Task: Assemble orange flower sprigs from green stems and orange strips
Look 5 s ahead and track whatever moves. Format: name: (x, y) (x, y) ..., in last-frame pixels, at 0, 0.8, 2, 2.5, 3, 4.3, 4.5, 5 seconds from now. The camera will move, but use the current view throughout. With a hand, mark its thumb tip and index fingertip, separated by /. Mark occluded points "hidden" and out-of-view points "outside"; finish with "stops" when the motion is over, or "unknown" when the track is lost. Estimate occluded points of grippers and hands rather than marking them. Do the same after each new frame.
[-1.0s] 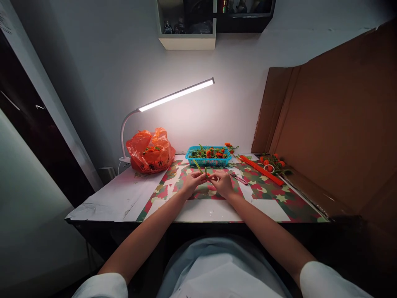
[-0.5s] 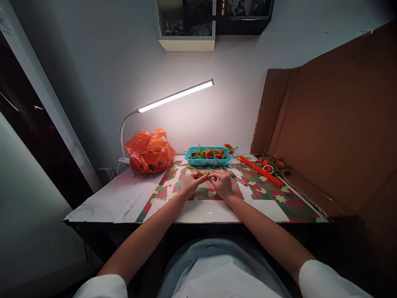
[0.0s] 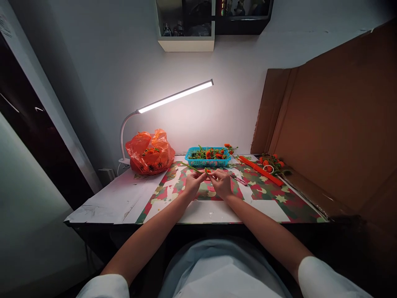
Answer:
green stem with orange flower: (196, 170) (197, 162) (196, 164) (209, 170) (211, 166) (214, 161) (208, 162) (203, 164)
left hand: (207, 174)/(208, 173) (209, 162)/(209, 161) (208, 163)/(207, 163) (212, 167)/(213, 171) (212, 169)/(210, 168) (210, 169)/(211, 169) (209, 170)/(208, 166) (209, 168)/(205, 166)
right hand: (208, 174)/(207, 178) (210, 163)/(210, 168) (208, 163)/(211, 169) (213, 164)/(211, 164) (212, 163)/(213, 166) (210, 164)/(211, 169) (214, 164)/(213, 165) (211, 168)/(208, 167)

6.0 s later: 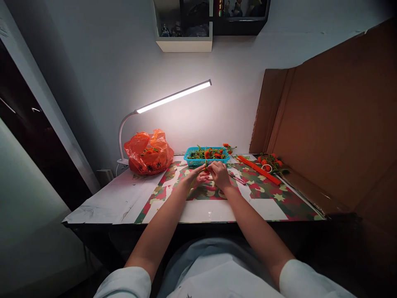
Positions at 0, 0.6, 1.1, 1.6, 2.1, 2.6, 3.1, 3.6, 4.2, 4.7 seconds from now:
green stem with orange flower: (198, 172) (197, 179) (198, 180) (202, 175) (203, 188) (200, 181) (202, 180) (199, 178) (201, 170) (200, 160)
left hand: (206, 163)/(207, 170) (209, 172)/(206, 173) (209, 173)/(205, 174) (204, 168)/(205, 171) (207, 172)/(205, 176) (209, 172)/(207, 175) (208, 174)/(206, 180) (207, 169)/(205, 169) (208, 168)/(208, 165) (209, 168)/(209, 168)
right hand: (209, 168)/(207, 171) (209, 169)/(207, 173) (210, 171)/(208, 174) (211, 169)/(209, 171) (207, 171)/(206, 174) (210, 170)/(208, 174) (209, 173)/(210, 178) (209, 168)/(211, 173) (207, 166)/(207, 171) (209, 167)/(208, 171)

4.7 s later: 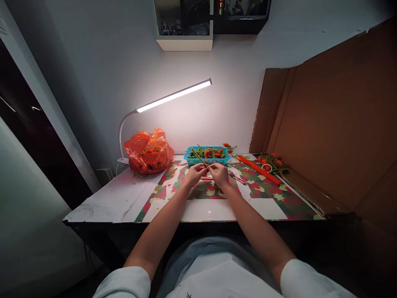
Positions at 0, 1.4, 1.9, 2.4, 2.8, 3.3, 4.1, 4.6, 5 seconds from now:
green stem with orange flower: (201, 160) (214, 165) (211, 162) (209, 164) (208, 163) (203, 161) (202, 161) (200, 163) (198, 162)
left hand: (209, 168)/(209, 168) (206, 165)/(207, 167) (210, 169)/(209, 172) (213, 174)/(211, 176) (212, 173)/(210, 175) (208, 167)/(207, 169) (208, 167)/(207, 172) (208, 165)/(204, 169) (208, 165)/(208, 165)
right hand: (209, 166)/(208, 170) (207, 166)/(207, 168) (204, 173)/(211, 176) (206, 178)/(214, 178) (207, 177)/(214, 178) (205, 173)/(209, 173) (206, 169)/(208, 174) (210, 168)/(209, 171) (209, 166)/(209, 169)

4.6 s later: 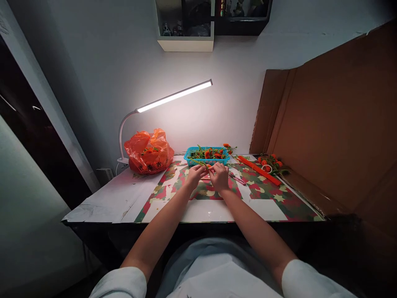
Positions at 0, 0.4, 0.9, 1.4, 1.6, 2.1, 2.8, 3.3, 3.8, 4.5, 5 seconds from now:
green stem with orange flower: (200, 163) (198, 162) (198, 164) (198, 163) (198, 164) (195, 168) (199, 176) (201, 175) (200, 176) (201, 175) (201, 171)

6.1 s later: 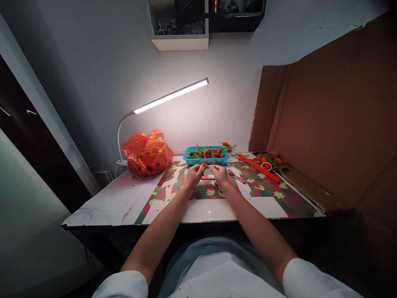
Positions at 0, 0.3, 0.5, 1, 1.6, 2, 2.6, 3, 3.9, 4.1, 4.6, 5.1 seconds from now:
green stem with orange flower: (199, 170) (198, 176) (198, 178) (199, 178) (199, 177) (199, 178) (197, 181) (200, 175) (201, 174) (204, 177) (207, 177) (209, 176)

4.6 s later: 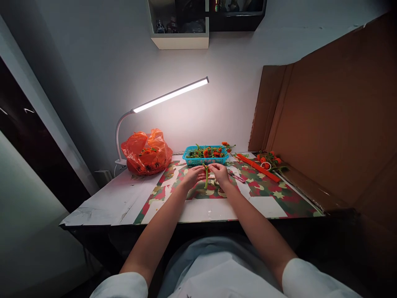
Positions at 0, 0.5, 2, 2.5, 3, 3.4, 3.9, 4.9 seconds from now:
green stem with orange flower: (207, 176) (209, 176) (205, 178) (203, 178) (205, 169) (205, 162) (206, 163) (201, 163)
right hand: (209, 164)/(209, 167) (210, 166)/(209, 169) (210, 167)/(209, 171) (210, 168)/(209, 169) (205, 170)/(204, 173) (203, 171)/(207, 175) (205, 172)/(210, 175) (207, 168)/(207, 170)

